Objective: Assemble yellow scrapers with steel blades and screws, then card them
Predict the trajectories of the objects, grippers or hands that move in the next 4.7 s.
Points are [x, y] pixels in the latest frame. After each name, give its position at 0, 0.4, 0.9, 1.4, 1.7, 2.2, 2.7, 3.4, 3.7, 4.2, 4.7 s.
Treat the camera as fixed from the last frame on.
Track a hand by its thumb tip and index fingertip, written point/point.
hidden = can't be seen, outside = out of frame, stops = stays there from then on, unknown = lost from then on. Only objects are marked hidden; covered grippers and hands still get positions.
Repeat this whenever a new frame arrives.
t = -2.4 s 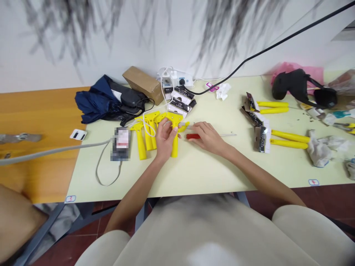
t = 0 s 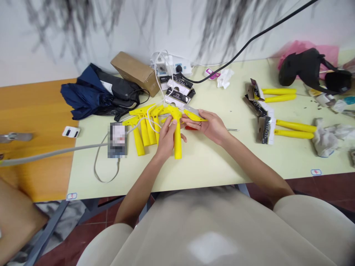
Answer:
yellow T-shaped scraper handle: [177, 133] [177, 139] [176, 142] [178, 143] [180, 143] [175, 144] [174, 146] [180, 146] [178, 145] [178, 146] [175, 143]
yellow clamp plate: [193, 116] [195, 120] [192, 129] [193, 121] [184, 127] [190, 127] [184, 129] [183, 127] [182, 127] [182, 128] [178, 125]
steel scraper blade: [191, 110] [194, 114] [187, 120] [190, 113] [182, 121] [183, 110] [176, 117] [183, 118] [178, 117] [179, 116] [179, 112]
left hand: [179, 119]/[181, 116] [179, 124]/[182, 128] [190, 129]/[182, 134] [186, 127]/[181, 130] [185, 128]/[185, 132] [183, 127]/[178, 138] [179, 129]/[185, 137] [187, 131]/[186, 127] [186, 128]/[179, 125] [186, 128]/[180, 125] [181, 126]/[170, 115]
right hand: [197, 110]/[191, 114] [200, 114]/[196, 122] [192, 121]/[191, 131] [197, 115]/[197, 121] [187, 124]/[188, 125] [192, 110]/[193, 113] [186, 130]/[185, 128] [184, 126]/[189, 129] [180, 125]/[185, 129] [176, 123]/[185, 126] [186, 118]/[188, 119]

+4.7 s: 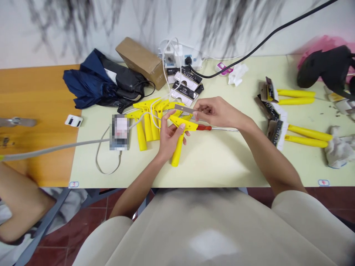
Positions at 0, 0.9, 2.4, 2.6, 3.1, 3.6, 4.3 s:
steel scraper blade: [186, 109] [184, 115] [190, 119] [190, 119] [188, 119] stops
left hand: [187, 124]/[176, 112] [184, 123]/[176, 114] [190, 127]/[192, 125] [190, 128]/[191, 124] [190, 129]/[190, 124] stops
right hand: [193, 116]/[195, 117] [186, 125]/[186, 120] [191, 129]/[195, 126] [190, 129]/[196, 127] [187, 127]/[193, 124] [184, 126]/[192, 126] [181, 124]/[190, 125]

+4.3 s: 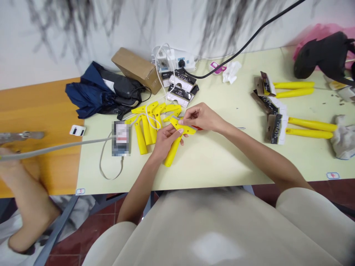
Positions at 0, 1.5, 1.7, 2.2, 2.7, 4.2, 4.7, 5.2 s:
yellow T-shaped scraper handle: [175, 144] [164, 134] [157, 133] [157, 132] [159, 132] [164, 134] stops
yellow clamp plate: [183, 127] [161, 116] [148, 114] [147, 113] [153, 114] [160, 116] stops
steel scraper blade: [181, 120] [160, 112] [147, 109] [147, 108] [152, 109] [161, 111] stops
yellow clamp plate: [172, 116] [172, 116] [172, 116] [174, 122] [184, 120] [189, 119] stops
left hand: [184, 130]/[185, 126] [162, 119]/[161, 119] [151, 116]/[150, 117] [149, 115]/[150, 117] [155, 115]/[155, 116] [162, 118]/[162, 116] stops
right hand: [177, 126]/[186, 126] [190, 104]/[192, 108] [189, 115]/[188, 117] [180, 123]/[177, 122] [187, 118]/[183, 117] [201, 113]/[200, 111] [199, 111]/[197, 112] [182, 115]/[181, 115]

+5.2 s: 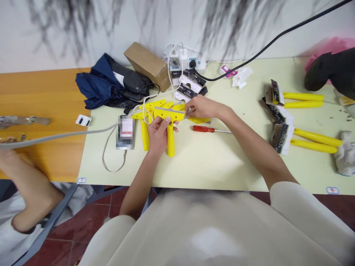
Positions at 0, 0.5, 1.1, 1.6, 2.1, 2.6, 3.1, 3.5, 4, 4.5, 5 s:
yellow T-shaped scraper handle: [170, 133] [170, 133] [170, 134] [170, 134] [170, 134] [170, 134] [174, 138] [175, 139] [176, 140] [175, 141] [173, 138]
yellow clamp plate: [169, 115] [169, 115] [169, 115] [170, 115] [170, 115] [169, 115] [169, 117] [168, 116] [170, 117] [177, 120] [172, 117]
steel scraper blade: [170, 110] [170, 110] [170, 110] [170, 110] [170, 110] [170, 111] [168, 111] [171, 112] [175, 113] [178, 115] [173, 112]
left hand: [172, 117]/[170, 114] [172, 117]/[171, 113] [172, 117]/[171, 115] [172, 117]/[171, 115] [172, 117]/[170, 115] [172, 117]/[171, 115] [178, 121]/[178, 119] [179, 122]/[180, 119] [181, 123]/[181, 122] [179, 122]/[180, 120] [174, 118]/[172, 122]
right hand: [188, 116]/[187, 115] [190, 120]/[188, 121] [186, 117]/[187, 119] [190, 114]/[189, 117] [190, 113]/[189, 115] [188, 113]/[189, 116] [176, 115]/[176, 116] [172, 119]/[173, 120] [176, 118]/[176, 119] [175, 108]/[177, 105] [178, 104]/[175, 95]

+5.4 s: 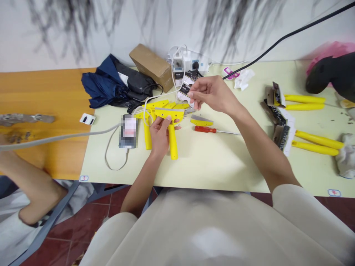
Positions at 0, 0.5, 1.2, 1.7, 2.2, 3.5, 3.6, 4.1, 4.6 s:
yellow T-shaped scraper handle: [171, 134] [169, 134] [171, 135] [186, 142] [194, 149] [193, 149] [193, 149] [191, 148] [190, 147]
yellow clamp plate: [169, 115] [166, 114] [169, 115] [186, 123] [193, 130] stops
steel scraper blade: [169, 109] [166, 109] [169, 110] [187, 118] [195, 126] [198, 126] [198, 126] [196, 125] [195, 124]
left hand: [173, 116]/[171, 116] [169, 114]/[167, 116] [171, 115]/[169, 117] [190, 125]/[188, 123] [200, 134]/[199, 129] [199, 132]/[198, 127] [198, 132]/[197, 126] [197, 131]/[196, 129] [195, 130]/[195, 128]
right hand: [183, 96]/[189, 98] [206, 115]/[202, 115] [209, 109]/[208, 110] [211, 116]/[209, 119] [204, 134]/[204, 136] [216, 118]/[214, 122] [215, 119]/[212, 121] [212, 123]/[208, 119] [209, 123]/[205, 115]

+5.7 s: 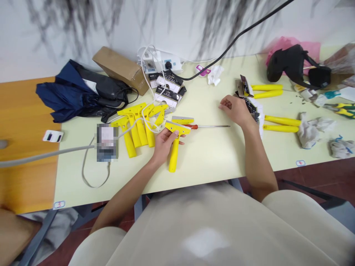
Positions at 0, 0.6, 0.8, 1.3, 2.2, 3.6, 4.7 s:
yellow clamp plate: [177, 129] [177, 129] [177, 129] [176, 129] [175, 128] [174, 127] [171, 125]
steel scraper blade: [179, 125] [178, 124] [178, 124] [176, 124] [176, 123] [175, 122] [171, 121]
left hand: [179, 131]/[180, 128] [179, 131]/[178, 129] [178, 130]/[178, 129] [177, 130]/[178, 128] [177, 129]/[177, 127] [176, 128]/[175, 127] [173, 127]/[172, 125]
right hand: [220, 108]/[220, 106] [218, 111]/[218, 111] [215, 109]/[215, 110] [188, 129]/[184, 129] [188, 134]/[184, 129] [195, 117]/[187, 120] [207, 116]/[204, 117]

